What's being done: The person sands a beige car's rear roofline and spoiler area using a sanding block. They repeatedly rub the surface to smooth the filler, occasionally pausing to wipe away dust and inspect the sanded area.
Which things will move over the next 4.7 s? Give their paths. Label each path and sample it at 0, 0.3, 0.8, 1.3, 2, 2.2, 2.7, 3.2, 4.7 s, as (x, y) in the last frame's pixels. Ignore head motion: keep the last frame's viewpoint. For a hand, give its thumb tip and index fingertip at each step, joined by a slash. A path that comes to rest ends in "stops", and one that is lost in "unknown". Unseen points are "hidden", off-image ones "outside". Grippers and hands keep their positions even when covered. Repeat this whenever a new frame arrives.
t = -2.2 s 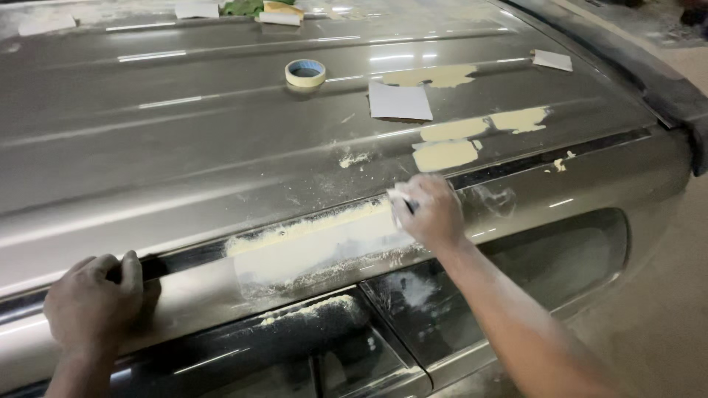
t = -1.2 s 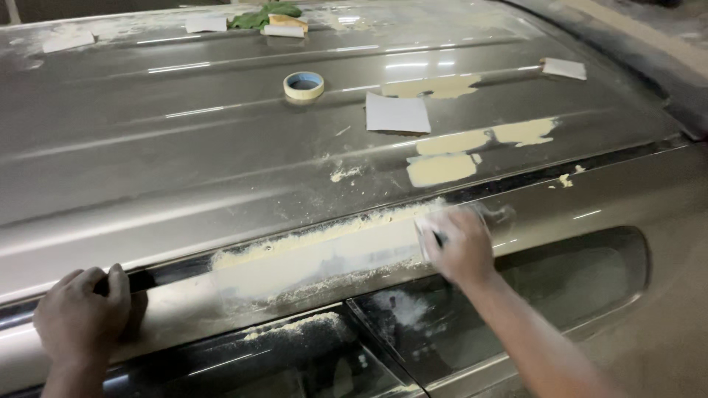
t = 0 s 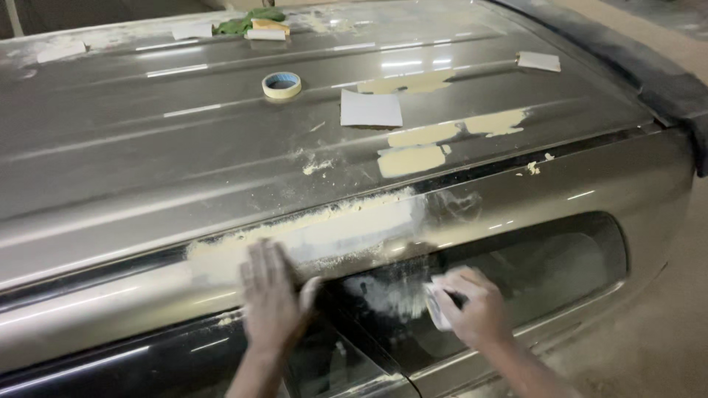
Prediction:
dark sanding block wrapped in white sandpaper: (444, 304) (502, 372) (513, 378) outside outside outside outside outside (188, 306)
left hand: (319, 275)/(270, 237) (451, 250)/(412, 205) (433, 268)/(399, 222) (296, 293)/(239, 264) (528, 268)/(486, 212) (538, 283)/(508, 221) (385, 310)/(345, 268) outside (182, 332)/(160, 274)
right hand: (440, 291)/(440, 282) (495, 355)/(495, 344) (504, 362)/(500, 349) (512, 378)/(507, 367) outside/(535, 391) outside/(541, 397) outside/(554, 389) outside (222, 323)/(208, 271)

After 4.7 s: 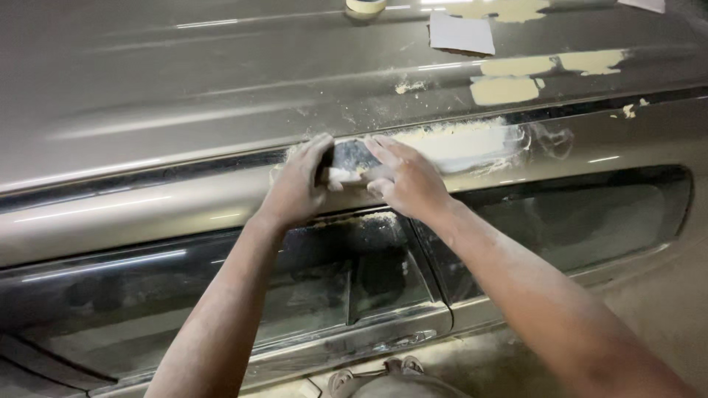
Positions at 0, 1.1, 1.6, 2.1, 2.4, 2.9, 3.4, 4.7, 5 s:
dark sanding block wrapped in white sandpaper: (348, 161) (364, 138) (396, 140) (385, 132) (390, 149) (378, 163) (378, 142) (359, 136) (362, 141)
left hand: (343, 181)/(334, 129) (367, 163)/(345, 110) (420, 152)/(393, 104) (403, 127)/(395, 107) (406, 152)/(397, 131) (394, 164)/(387, 140) (405, 148)/(401, 121) (386, 140)/(385, 115) (390, 141)/(384, 127)
right hand: (370, 181)/(365, 135) (385, 159)/(378, 114) (395, 155)/(395, 115) (454, 95)/(477, 51) (471, 95)/(490, 59) (468, 100)/(483, 74) (379, 142)/(377, 122) (353, 154)/(355, 117) (356, 153)/(358, 117)

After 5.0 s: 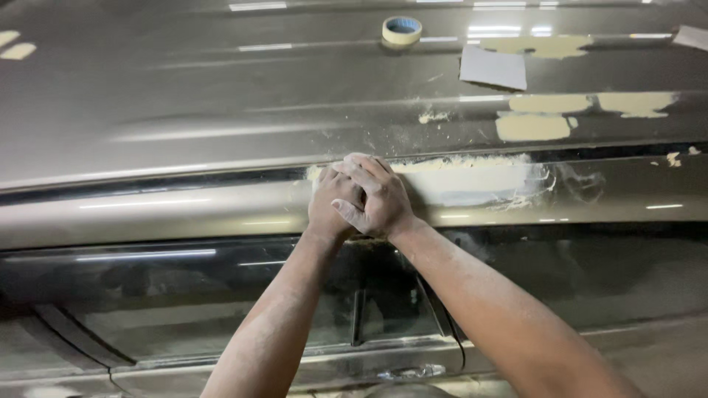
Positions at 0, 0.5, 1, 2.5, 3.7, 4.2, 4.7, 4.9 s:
dark sanding block wrapped in white sandpaper: (344, 188) (350, 184) (351, 162) (345, 146) (333, 178) (322, 179) (330, 186) (326, 149)
left hand: (375, 189)/(371, 174) (370, 180)/(364, 167) (364, 148)/(360, 149) (357, 139)/(355, 132) (346, 180)/(341, 168) (337, 175)/(332, 168) (341, 181)/(337, 175) (343, 150)/(338, 126)
right hand: (332, 202)/(340, 165) (361, 177)/(355, 157) (367, 132)/(357, 139) (356, 120)/(356, 133) (341, 162)/(344, 158) (330, 158)/(329, 161) (337, 166)/(337, 172) (332, 121)/(334, 128)

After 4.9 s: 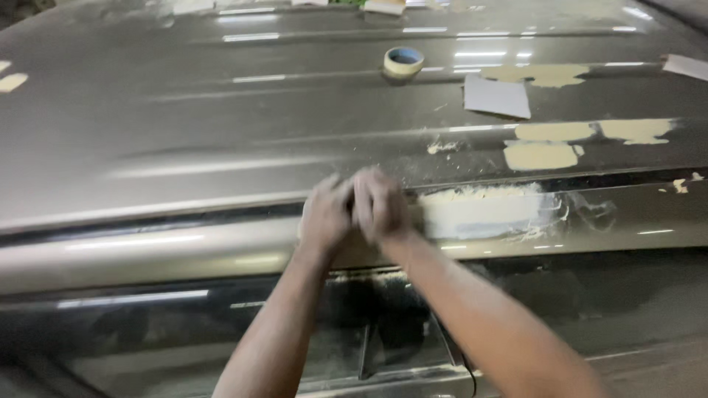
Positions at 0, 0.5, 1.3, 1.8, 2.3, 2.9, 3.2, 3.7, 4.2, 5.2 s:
dark sanding block wrapped in white sandpaper: (348, 203) (383, 195) (427, 219) (434, 218) (427, 252) (283, 247) (332, 239) (430, 248) (418, 209) (410, 197)
left hand: (364, 202)/(359, 178) (394, 186)/(390, 181) (435, 226)/(430, 218) (440, 213)/(435, 207) (424, 250)/(421, 244) (245, 239)/(255, 231) (303, 224)/(307, 221) (446, 242)/(439, 221) (432, 196)/(425, 191) (423, 196)/(418, 188)
right hand: (356, 177)/(357, 182) (396, 172)/(390, 182) (443, 201)/(441, 207) (451, 197)/(443, 204) (445, 238)/(439, 236) (305, 292)/(327, 218) (375, 286)/(385, 225) (437, 245)/(431, 217) (428, 194)/(420, 175) (417, 199)/(411, 182)

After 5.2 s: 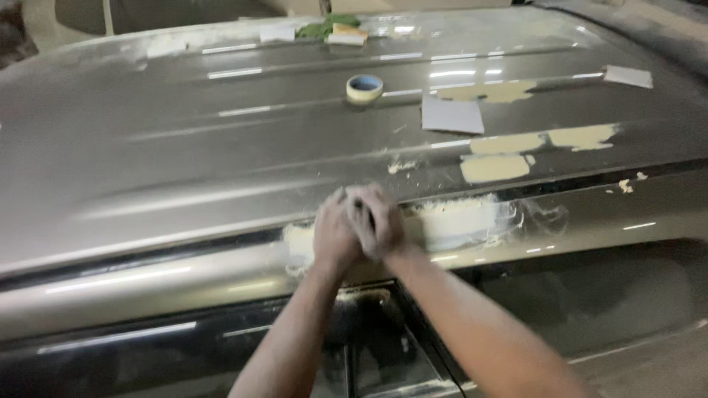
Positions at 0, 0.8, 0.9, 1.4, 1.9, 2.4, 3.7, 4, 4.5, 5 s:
dark sanding block wrapped in white sandpaper: (353, 218) (355, 253) (350, 228) (335, 225) (316, 226) (304, 223) (310, 251) (332, 216) (351, 202) (366, 206)
left hand: (367, 216)/(364, 209) (362, 244)/(354, 245) (354, 216)/(346, 220) (342, 212)/(332, 218) (322, 209)/(317, 211) (310, 207)/(301, 212) (324, 232)/(310, 240) (335, 199)/(328, 205) (358, 185)/(349, 194) (371, 189)/(363, 197)
right hand: (354, 220)/(350, 205) (366, 242)/(367, 244) (362, 209)/(361, 218) (346, 209)/(345, 219) (323, 204)/(326, 218) (312, 202)/(315, 218) (319, 235)/(320, 243) (341, 200)/(341, 215) (361, 185)/(359, 199) (380, 187)/(374, 200)

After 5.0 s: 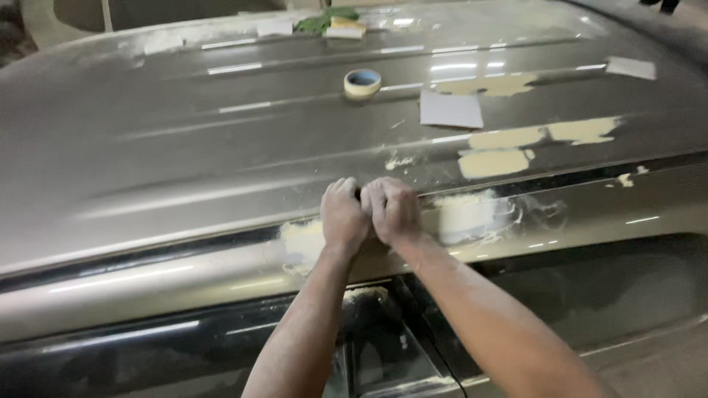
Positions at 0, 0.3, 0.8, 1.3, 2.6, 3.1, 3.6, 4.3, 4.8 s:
dark sanding block wrapped in white sandpaper: (362, 203) (379, 245) (381, 257) (490, 218) (341, 234) (332, 240) (326, 238) (314, 223) (297, 215)
left hand: (367, 187)/(360, 195) (385, 236)/(376, 240) (360, 226)/(356, 223) (463, 268)/(421, 217) (240, 219)/(232, 225) (232, 218)/(225, 224) (228, 216)/(222, 221) (234, 218)/(226, 227) (227, 215)/(221, 221)
right hand: (375, 185)/(370, 197) (392, 234)/(386, 233) (399, 281)/(394, 243) (484, 243)/(506, 199) (327, 243)/(332, 231) (322, 243)/(328, 235) (313, 239)/(316, 234) (290, 213)/(293, 211) (276, 206)/(277, 203)

